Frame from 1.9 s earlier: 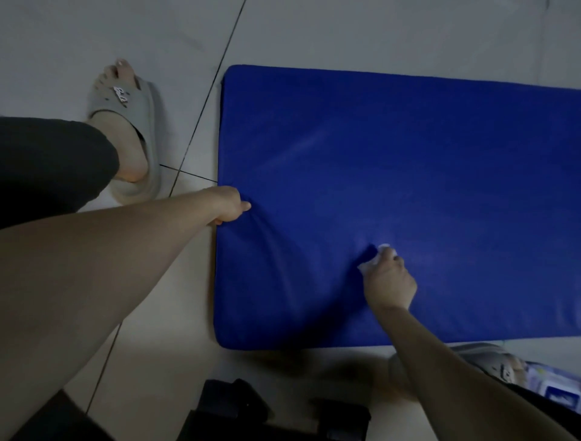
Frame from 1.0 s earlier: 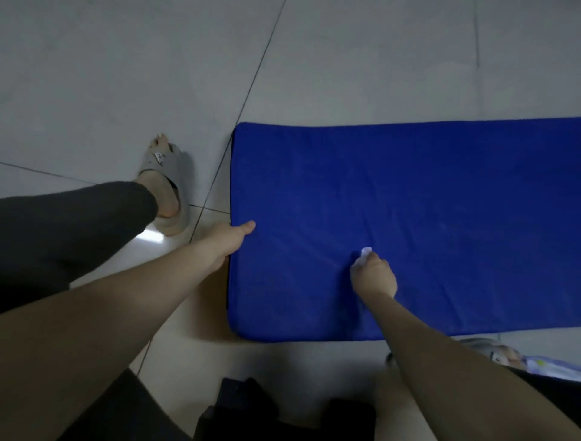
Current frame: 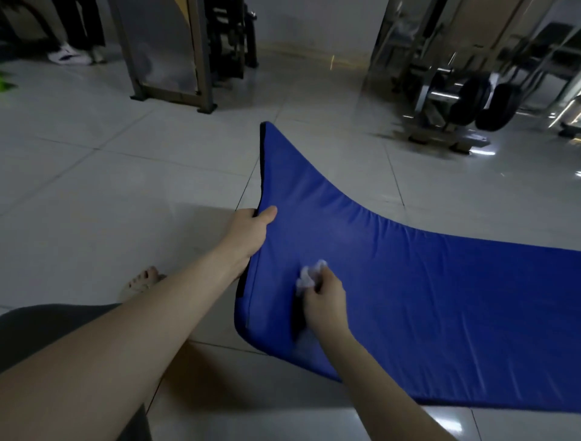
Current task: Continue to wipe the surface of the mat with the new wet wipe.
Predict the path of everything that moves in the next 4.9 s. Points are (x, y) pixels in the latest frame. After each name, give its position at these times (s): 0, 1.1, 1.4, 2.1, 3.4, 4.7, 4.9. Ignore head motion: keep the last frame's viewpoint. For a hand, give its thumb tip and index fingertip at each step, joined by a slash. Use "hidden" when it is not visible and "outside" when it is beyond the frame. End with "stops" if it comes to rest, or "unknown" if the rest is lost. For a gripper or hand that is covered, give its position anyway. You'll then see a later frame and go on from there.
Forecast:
blue exercise mat: (436, 314) (430, 310) (432, 312) (431, 314) (438, 268) (379, 271) (369, 265)
white wet wipe: (310, 276) (325, 301) (290, 250) (305, 291) (303, 178) (288, 130) (297, 96)
left hand: (275, 207)/(281, 217) (294, 199)/(296, 211) (295, 197)/(294, 212) (289, 198)/(288, 208) (294, 232)/(291, 204) (298, 191)/(297, 168) (297, 195)/(303, 167)
right hand: (308, 275)/(308, 287) (323, 298)/(329, 310) (293, 249)/(294, 262) (303, 284)/(309, 294) (313, 189)/(309, 192) (285, 130)/(287, 132) (297, 99)/(297, 104)

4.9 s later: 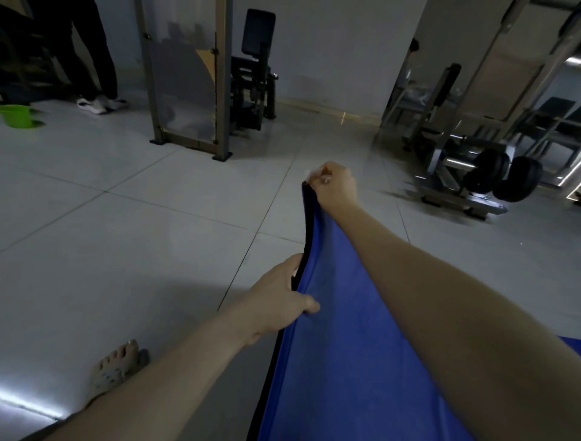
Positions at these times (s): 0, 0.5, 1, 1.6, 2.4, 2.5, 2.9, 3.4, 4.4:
blue exercise mat: (390, 373) (414, 390) (430, 404) (432, 407) (411, 438) (410, 437) (478, 414) (479, 408) (453, 399)
white wet wipe: (318, 177) (321, 201) (324, 204) (318, 215) (310, 227) (321, 208) (311, 245) (314, 264) (296, 343)
left hand: (314, 305)/(323, 268) (317, 312)/(331, 267) (324, 315)/(337, 268) (315, 319)/(326, 267) (304, 321)/(312, 265) (306, 319)/(305, 259) (305, 307)/(316, 272) (311, 298)/(322, 277) (299, 244)/(307, 284)
right hand: (318, 180)/(317, 185) (319, 201)/(320, 207) (321, 201)/(327, 212) (322, 214)/(318, 220) (319, 223)/(313, 224) (328, 212)/(325, 211) (312, 241)/(304, 241) (313, 259)/(308, 261) (295, 326)/(295, 328)

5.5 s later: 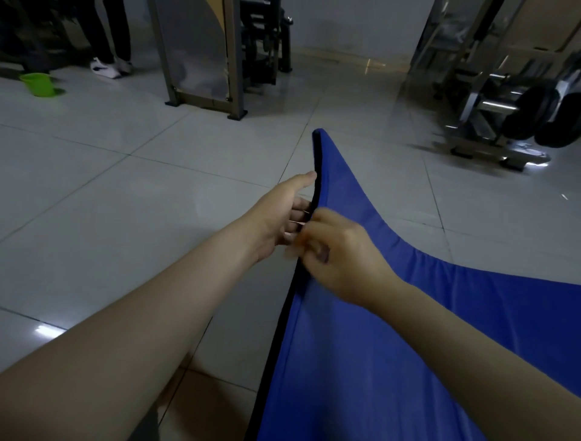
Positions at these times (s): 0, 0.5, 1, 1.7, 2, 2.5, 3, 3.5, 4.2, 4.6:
blue exercise mat: (454, 314) (427, 340) (464, 314) (440, 316) (446, 313) (443, 310) (442, 312) (441, 312) (436, 305) (420, 305)
white wet wipe: (301, 251) (331, 216) (313, 226) (280, 295) (310, 231) (310, 234) (294, 264) (307, 233) (298, 243) (259, 307)
left hand: (318, 176)/(325, 215) (319, 180)/(336, 206) (321, 175)/(324, 208) (311, 178)/(319, 218) (316, 174)/(315, 209) (299, 222)/(304, 226) (311, 225)/(312, 231) (307, 232)/(313, 236) (310, 213)/(306, 219) (306, 210)/(301, 214)
right hand: (308, 248)/(300, 249) (328, 199)/(328, 212) (315, 227)/(321, 237) (276, 296)/(275, 298) (309, 230)/(310, 237) (307, 234)/(310, 237) (297, 266)/(289, 261) (305, 230)/(307, 230) (307, 244)/(304, 245) (273, 298)/(271, 303)

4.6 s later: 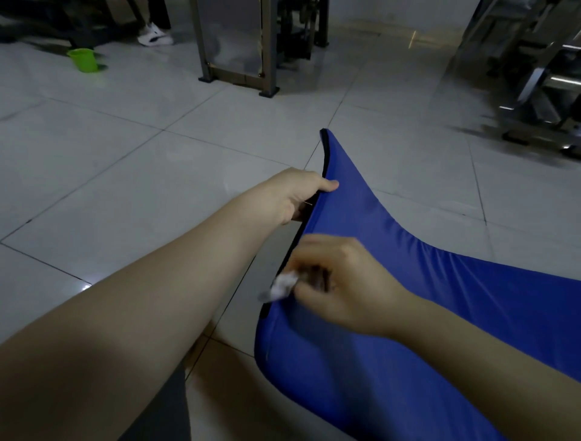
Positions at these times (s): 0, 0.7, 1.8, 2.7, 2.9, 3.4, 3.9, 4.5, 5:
blue exercise mat: (458, 300) (465, 303) (450, 313) (459, 302) (470, 312) (509, 299) (507, 330) (508, 350) (494, 342)
white wet wipe: (282, 286) (311, 232) (275, 290) (287, 278) (303, 242) (339, 209) (299, 229) (305, 240) (282, 229)
left hand: (337, 188)/(331, 193) (331, 196)/(329, 197) (313, 201)/(314, 205) (326, 202)/(327, 202) (337, 229)/(335, 226) (318, 174)/(319, 182) (326, 196)/(327, 203) (316, 178)/(315, 180) (309, 180)/(307, 182)
right hand: (298, 278)/(295, 282) (317, 229)/(318, 234) (290, 284)/(291, 287) (299, 267)/(289, 268) (310, 237)/(311, 232) (337, 207)/(345, 225) (308, 235)/(304, 231) (323, 241)/(326, 254) (301, 215)/(297, 219)

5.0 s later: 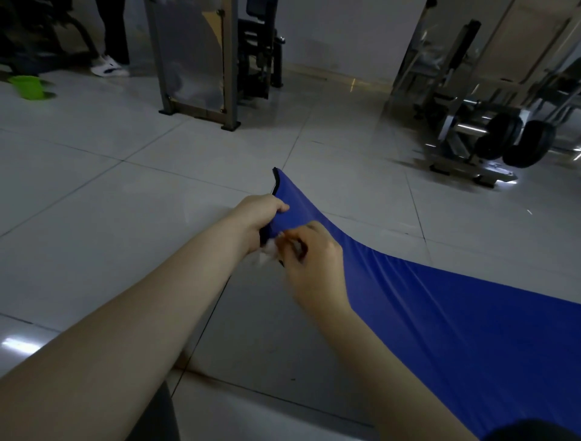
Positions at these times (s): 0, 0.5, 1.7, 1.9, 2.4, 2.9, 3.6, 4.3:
blue exercise mat: (436, 332) (447, 347) (276, 286) stops
white wet wipe: (269, 251) (279, 285) (183, 340) (194, 340) (181, 329) (183, 341) (200, 343) (212, 348)
left hand: (286, 210)/(285, 211) (280, 223)/(275, 221) (187, 335)/(192, 351) (187, 343)/(194, 351) (166, 332)/(173, 337) (168, 339)/(172, 344) (201, 339)/(203, 348) (213, 345)/(215, 351)
right hand: (284, 239)/(281, 242) (294, 264)/(296, 273) (191, 339)/(184, 334) (217, 337)/(221, 327) (248, 362)/(259, 334) (248, 365)/(260, 332) (277, 375)/(289, 329) (277, 377)/(291, 333)

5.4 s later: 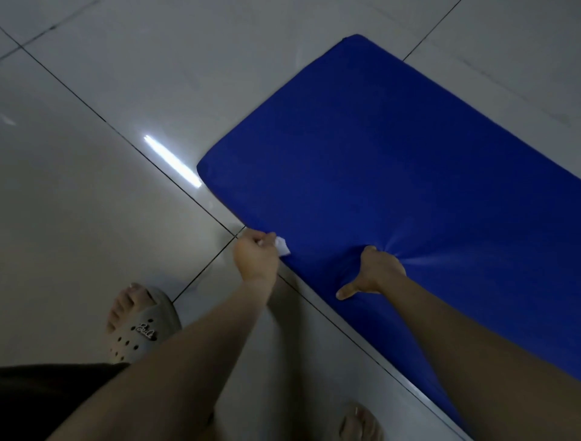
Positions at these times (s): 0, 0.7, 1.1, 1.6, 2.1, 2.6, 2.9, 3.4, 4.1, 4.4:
blue exercise mat: (427, 236) (460, 261) (424, 202) (362, 201) (355, 176) (334, 175) stops
white wet wipe: (279, 246) (344, 290) (287, 187) (211, 190) (198, 168) (195, 206) (209, 215) (196, 201) (207, 202) (254, 224)
left hand: (271, 235)/(270, 239) (348, 270)/(337, 277) (283, 170)/(278, 170) (205, 176)/(200, 190) (182, 159)/(184, 165) (195, 200)/(178, 203) (209, 212)/(209, 213) (198, 200)/(195, 201) (211, 201)/(210, 203) (258, 232)/(258, 224)
right hand: (334, 298)/(372, 250) (354, 318)/(393, 261) (300, 221)/(315, 180) (283, 277)/(297, 231) (311, 252)/(298, 216) (292, 285)/(335, 251) stops

